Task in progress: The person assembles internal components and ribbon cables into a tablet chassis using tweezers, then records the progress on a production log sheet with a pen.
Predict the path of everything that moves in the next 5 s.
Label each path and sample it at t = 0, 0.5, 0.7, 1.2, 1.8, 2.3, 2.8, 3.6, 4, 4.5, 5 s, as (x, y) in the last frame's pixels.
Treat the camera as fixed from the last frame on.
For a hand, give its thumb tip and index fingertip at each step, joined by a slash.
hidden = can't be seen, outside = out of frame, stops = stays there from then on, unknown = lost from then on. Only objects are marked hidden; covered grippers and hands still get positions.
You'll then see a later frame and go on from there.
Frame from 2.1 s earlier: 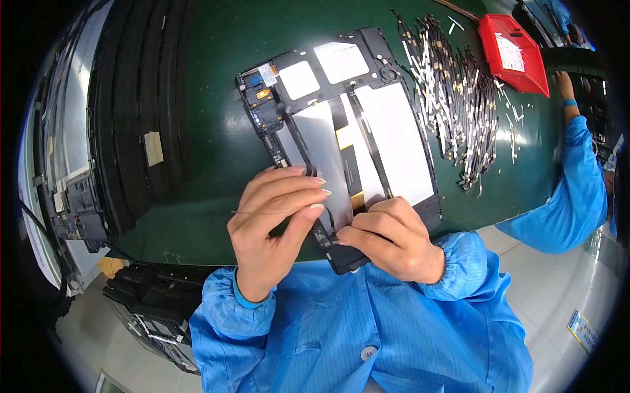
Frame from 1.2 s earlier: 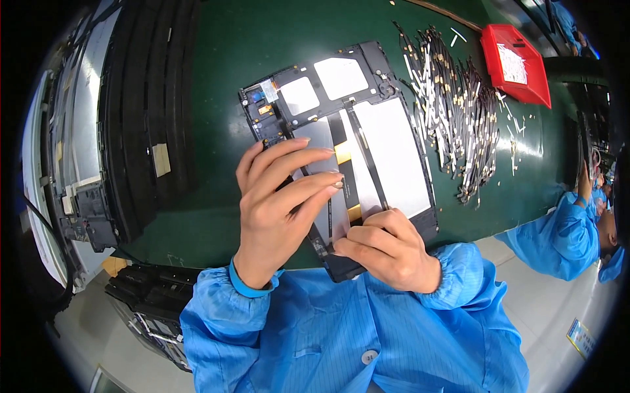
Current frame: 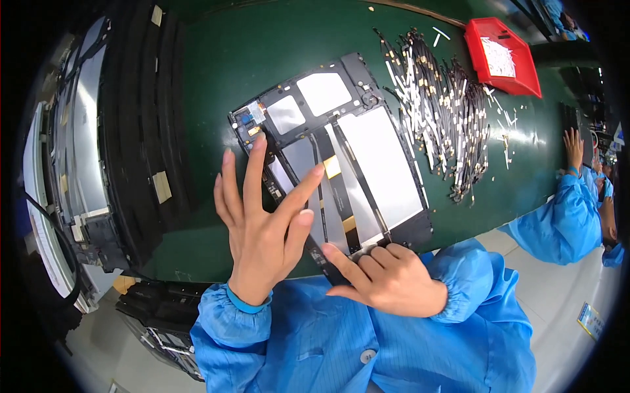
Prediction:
black tablet chassis with ribbon cables: (332, 167) (331, 170) (330, 175) outside outside hidden hidden hidden hidden hidden hidden
white and beige pen: hidden (39, 249) (39, 249) (39, 249) (39, 249) (39, 249) (39, 249) (44, 230) (45, 221) (66, 222) (237, 216)
left hand: (313, 211)/(314, 175) (312, 245)/(279, 217) (308, 260)/(268, 220) (310, 208)/(263, 161) (308, 192)/(284, 156) (299, 185)/(289, 163) (230, 331)/(214, 310) (36, 225)/(41, 239) (42, 224)/(46, 240) unknown
right hand: (339, 292)/(332, 246) (400, 201)/(415, 169) (406, 210)/(411, 171) outside outside unknown

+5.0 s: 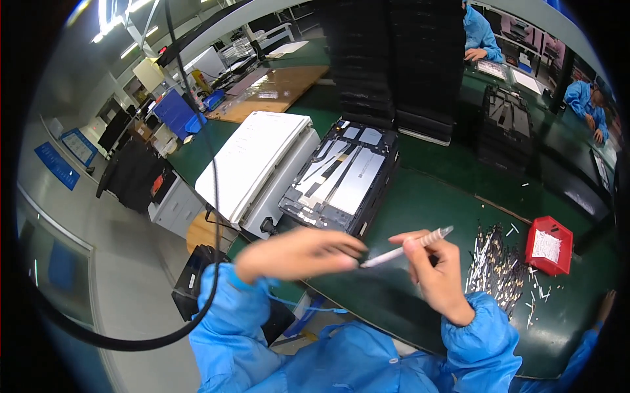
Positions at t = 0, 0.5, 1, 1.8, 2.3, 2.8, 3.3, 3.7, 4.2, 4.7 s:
white and beige pen: (407, 248) (413, 243) (405, 228) (416, 222) (438, 215) (427, 218) (430, 226) (438, 225) stops
printed production log sheet: (248, 160) (244, 159) (248, 148) (222, 143) (282, 111) (352, 233) (361, 244) (361, 248) (359, 243) (356, 249)
left hand: (349, 263)/(359, 250) (209, 154)/(210, 157) (226, 155)/(217, 152) (186, 132)/(181, 126) (203, 120)/(194, 105) (303, 187)/(286, 160) (299, 282)/(290, 264) (321, 285)/(314, 270) (307, 280)/(314, 270) (308, 279)/(313, 269)
right hand: (409, 241)/(394, 241) (411, 238)/(406, 245) (417, 226)/(405, 233) (421, 212)/(414, 225) (432, 196)/(424, 212) (419, 194)/(411, 197) (414, 208)/(410, 210) (415, 212)/(415, 214) (418, 205)/(421, 209) (436, 192)/(421, 210)

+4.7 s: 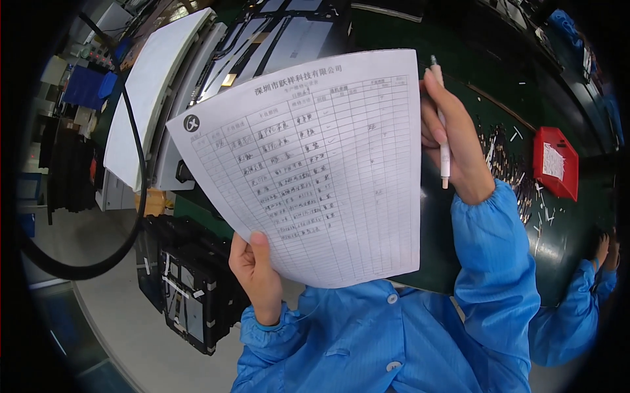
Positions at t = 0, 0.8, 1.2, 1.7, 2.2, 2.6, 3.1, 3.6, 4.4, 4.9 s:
white and beige pen: (441, 123) (420, 185) stops
right hand: (433, 73)/(411, 100) (394, 117)/(375, 122) (392, 119)/(372, 126) (392, 118)/(370, 124) stops

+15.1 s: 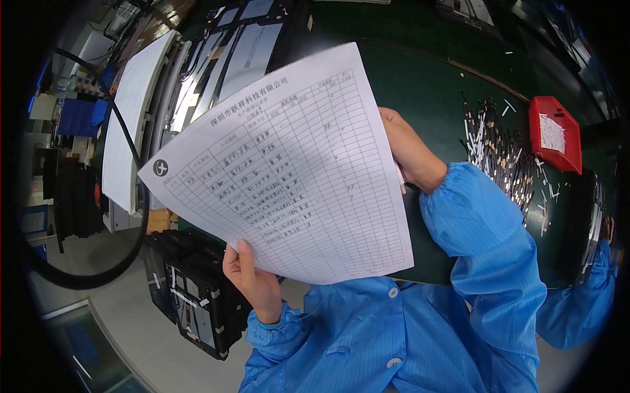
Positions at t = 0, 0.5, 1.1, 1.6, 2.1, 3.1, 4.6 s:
right hand: (354, 109)/(340, 125) (355, 108)/(337, 123) (353, 108)/(336, 123) (353, 108)/(334, 123) (352, 110)/(333, 124) (348, 111)/(331, 125) (344, 110)/(326, 124)

